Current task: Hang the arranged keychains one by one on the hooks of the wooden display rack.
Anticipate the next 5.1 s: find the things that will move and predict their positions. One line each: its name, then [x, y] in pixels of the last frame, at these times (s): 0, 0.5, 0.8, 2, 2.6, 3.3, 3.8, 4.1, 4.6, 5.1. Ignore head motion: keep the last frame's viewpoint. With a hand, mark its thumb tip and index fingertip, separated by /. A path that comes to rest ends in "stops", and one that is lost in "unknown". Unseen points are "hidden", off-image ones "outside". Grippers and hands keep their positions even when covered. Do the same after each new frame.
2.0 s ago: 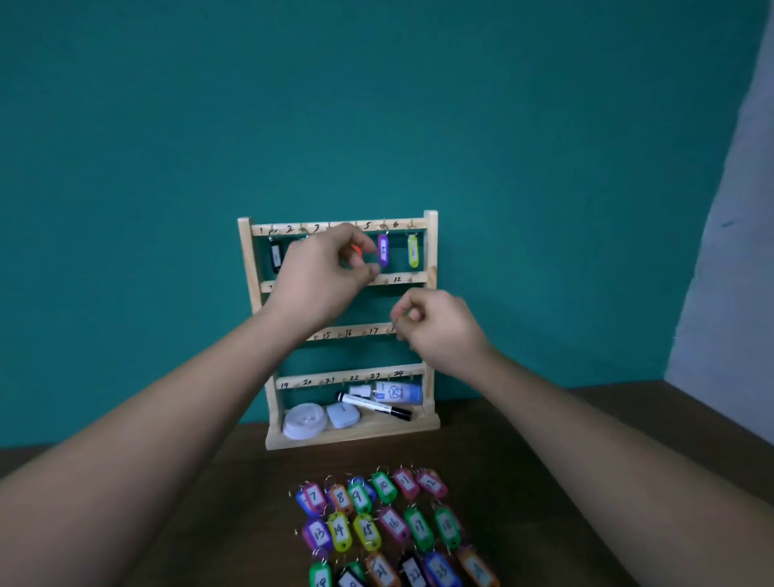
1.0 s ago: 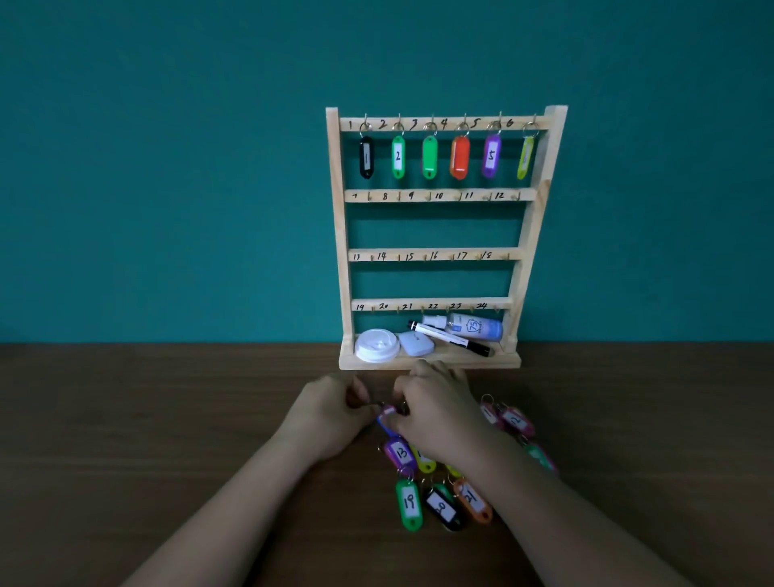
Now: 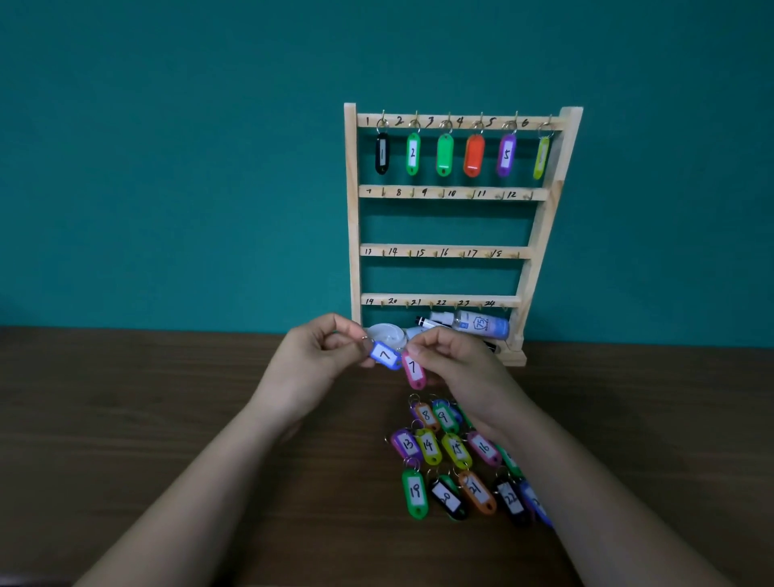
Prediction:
blue key tag number 7: [386, 356] [380, 368] [378, 356] [385, 231] [392, 213] [383, 221] stops
pink key tag number 7: [414, 369] [405, 339] [384, 266] hidden [386, 218] stops
purple key tag number 8: hidden hidden hidden hidden hidden hidden [413, 410] [402, 390] [396, 373] [382, 355]
orange key tag number 8: [426, 415] [426, 415] [426, 415] [426, 415] [426, 415] [426, 415] [424, 405] [423, 396] [422, 377] [427, 248]
left hand: [369, 345]/[364, 344] [364, 351]/[365, 351] [361, 340]/[358, 337] [375, 213]/[373, 213] [371, 215]/[371, 210] [419, 404]/[412, 389] [412, 385]/[409, 391] [409, 365]/[401, 371] [405, 351]/[402, 344] [391, 330]/[375, 339]
right hand: [413, 349]/[406, 352] [405, 326]/[399, 316] [388, 252]/[382, 245] [413, 297]/[407, 289] [425, 346]/[413, 338] [434, 382]/[424, 372] [425, 378]/[420, 373] [414, 375]/[414, 369] [415, 357]/[415, 353] [430, 230]/[425, 234]

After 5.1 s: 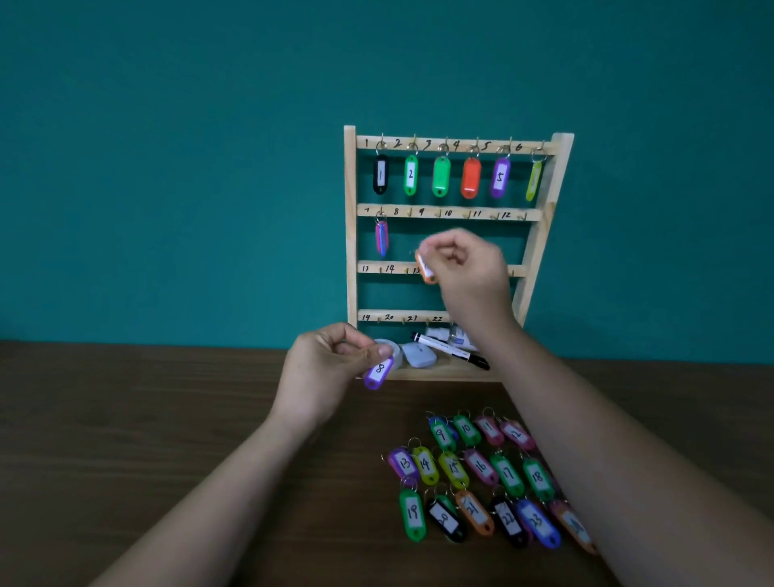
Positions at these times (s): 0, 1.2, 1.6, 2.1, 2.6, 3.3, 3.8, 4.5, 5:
purple key tag number 8: [379, 372] [397, 251] [407, 222] [416, 221] [408, 238] stops
orange key tag number 8: [424, 266] [414, 241] [414, 241] [414, 241] [414, 241] [414, 241] hidden hidden hidden
green key tag number 9: [441, 433] [441, 433] [441, 433] [441, 433] [441, 433] [441, 433] [442, 434] [440, 381] [450, 359]
blue key tag number 9: [451, 431] [451, 431] [451, 431] [451, 431] [451, 431] [451, 431] [440, 410] [424, 380] [423, 377]
left hand: [388, 348]/[373, 357] [406, 226]/[395, 237] [412, 199]/[403, 212] [413, 201]/[410, 218] [405, 190]/[402, 208] [428, 413]/[429, 406] [430, 416]/[427, 414] [417, 356]/[413, 360] [419, 352]/[414, 356]
right hand: [427, 249]/[422, 253] [440, 270]/[438, 264] [448, 337]/[442, 337] [455, 354]/[451, 346] [460, 358]/[452, 351] [441, 408]/[441, 401] [438, 412]/[443, 416] [446, 362]/[444, 363] [449, 339]/[451, 338]

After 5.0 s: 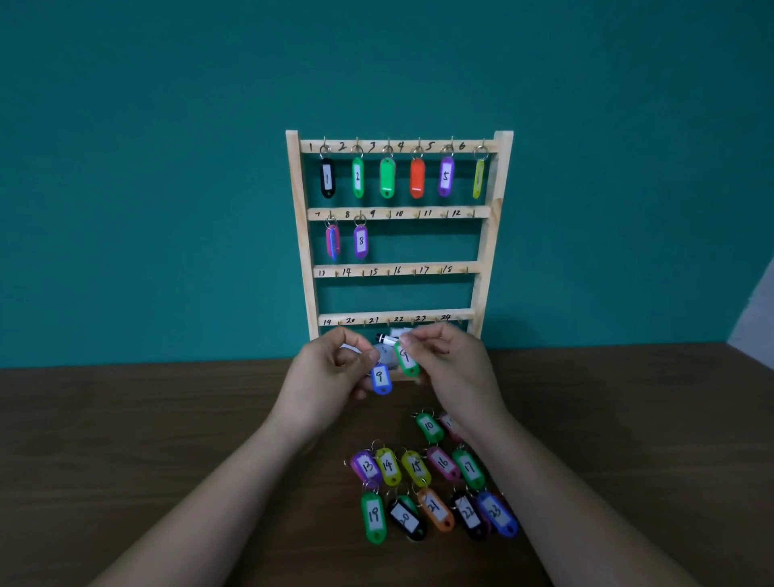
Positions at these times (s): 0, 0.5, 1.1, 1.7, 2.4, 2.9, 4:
green key tag number 9: [406, 358] [401, 221] [398, 222] [385, 239] [385, 239] hidden hidden
blue key tag number 9: [381, 378] [379, 329] [372, 289] [392, 234] [398, 239] [390, 241] [390, 241]
green key tag number 10: [429, 426] [429, 426] [429, 426] [429, 426] [429, 426] [429, 424] [394, 378]
left hand: [375, 353]/[371, 357] [375, 302]/[367, 307] [370, 263]/[363, 267] [394, 208]/[383, 211] [384, 219]/[374, 226] [369, 376]/[370, 381] [389, 396]/[384, 384]
right hand: [405, 338]/[407, 337] [401, 202]/[402, 203] [399, 205]/[398, 206] [419, 253]/[409, 248] [435, 346]/[427, 340] [428, 414]/[425, 401] [394, 385]/[389, 380]

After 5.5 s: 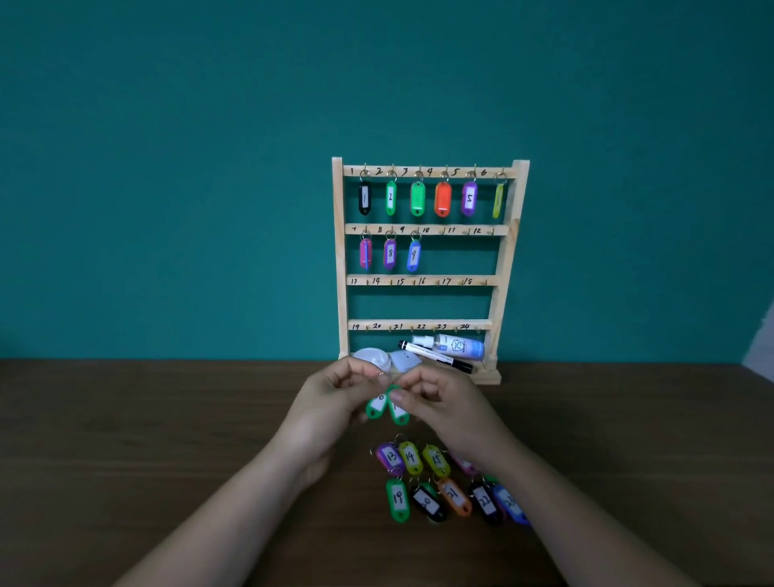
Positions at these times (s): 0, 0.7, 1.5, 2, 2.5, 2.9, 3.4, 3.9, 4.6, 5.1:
green key tag number 10: [398, 407] [449, 260] [447, 257] [439, 255] stops
green key tag number 10: [377, 404] [388, 374] [425, 265] [434, 260] [442, 255] stops
pink key tag number 11: [472, 425] [472, 425] [472, 425] [472, 425] [472, 425] [472, 425] [469, 423] [465, 421] [453, 418] [429, 382]
left hand: [387, 381]/[382, 384] [394, 355]/[389, 356] [429, 246]/[426, 249] [435, 219]/[440, 230] [444, 258]/[441, 256] [404, 374]/[405, 371] [402, 409]/[405, 408] [404, 412]/[409, 411] [420, 409]/[423, 405] [436, 386]/[438, 388]
right hand: [394, 396]/[393, 393] [450, 250]/[453, 257] [448, 247]/[452, 255] [464, 275]/[457, 275] [475, 324]/[469, 332] [463, 408]/[466, 393] [463, 421]/[464, 408] [457, 414]/[466, 402] [452, 406]/[441, 403] [437, 383]/[431, 371]

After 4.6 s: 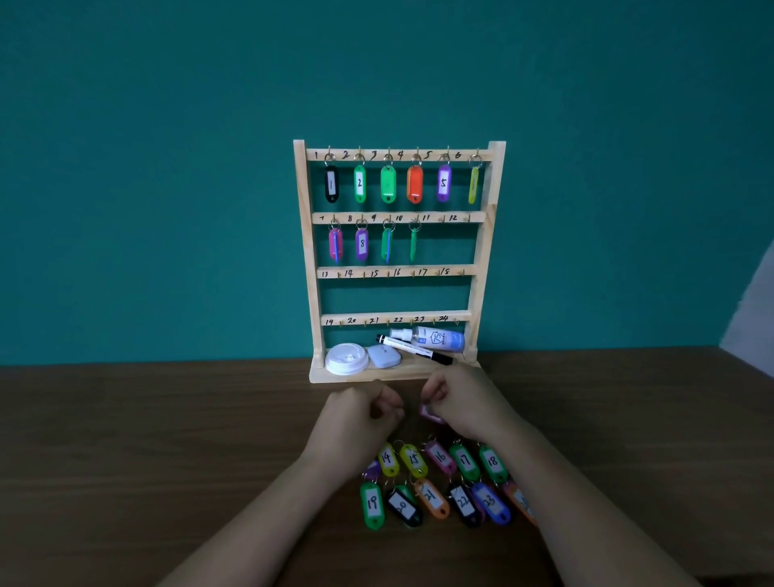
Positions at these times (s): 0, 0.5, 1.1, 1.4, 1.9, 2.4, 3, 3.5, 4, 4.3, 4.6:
pink key tag number 11: [432, 414] [404, 380] [392, 371] [387, 371] [371, 360] [376, 370] [379, 361] [420, 318] [439, 254] [450, 238] [450, 232]
orange key tag number 11: hidden hidden hidden [402, 364] [393, 366] [405, 363] [419, 360] [454, 229] [449, 235] [451, 244] [453, 253]
left hand: [396, 407]/[399, 403] [411, 384]/[413, 386] [397, 378]/[390, 378] [398, 381]/[385, 383] [387, 370]/[371, 371] [369, 350]/[385, 357] [374, 336]/[383, 353] [422, 295]/[419, 308] [435, 235]/[434, 254] [443, 219]/[444, 236] [441, 209]/[444, 228]
right hand: [431, 402]/[419, 399] [413, 380]/[407, 368] [408, 367]/[405, 360] [411, 365]/[404, 355] [387, 383]/[386, 358] [394, 380]/[386, 374] [413, 340]/[408, 335] [449, 215]/[450, 213] [450, 227]/[447, 223] [452, 247]/[448, 240] [451, 253]/[447, 243]

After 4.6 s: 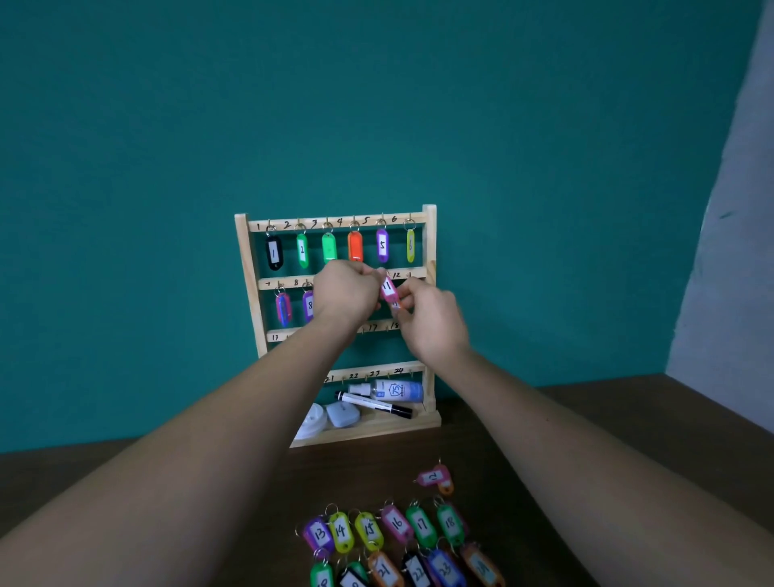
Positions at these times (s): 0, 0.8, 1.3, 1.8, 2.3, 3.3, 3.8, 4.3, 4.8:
orange key tag number 11: [395, 311] [403, 301] [404, 307] [391, 306] [378, 305] stops
pink key tag number 12: [432, 477] [432, 477] [432, 477] [432, 477] [428, 478] [399, 449] [328, 423] [317, 411] [369, 384]
orange key tag number 12: [445, 485] [445, 485] [445, 485] [445, 485] [445, 485] [421, 469] [421, 419] [421, 367] [421, 314]
left hand: [381, 269]/[385, 287] [381, 278]/[385, 295] [374, 274]/[384, 291] [371, 318]/[375, 332] [352, 434]/[354, 447] [346, 480]/[350, 481] [320, 433]/[330, 434] [305, 413]/[307, 414] [361, 369]/[368, 377]
right hand: [396, 308]/[392, 299] [415, 310]/[406, 307] [413, 313]/[406, 306] [425, 340]/[415, 340] [430, 476]/[426, 451] [400, 454]/[401, 443] [328, 434]/[333, 425] [337, 429]/[339, 420] [421, 294]/[420, 289]

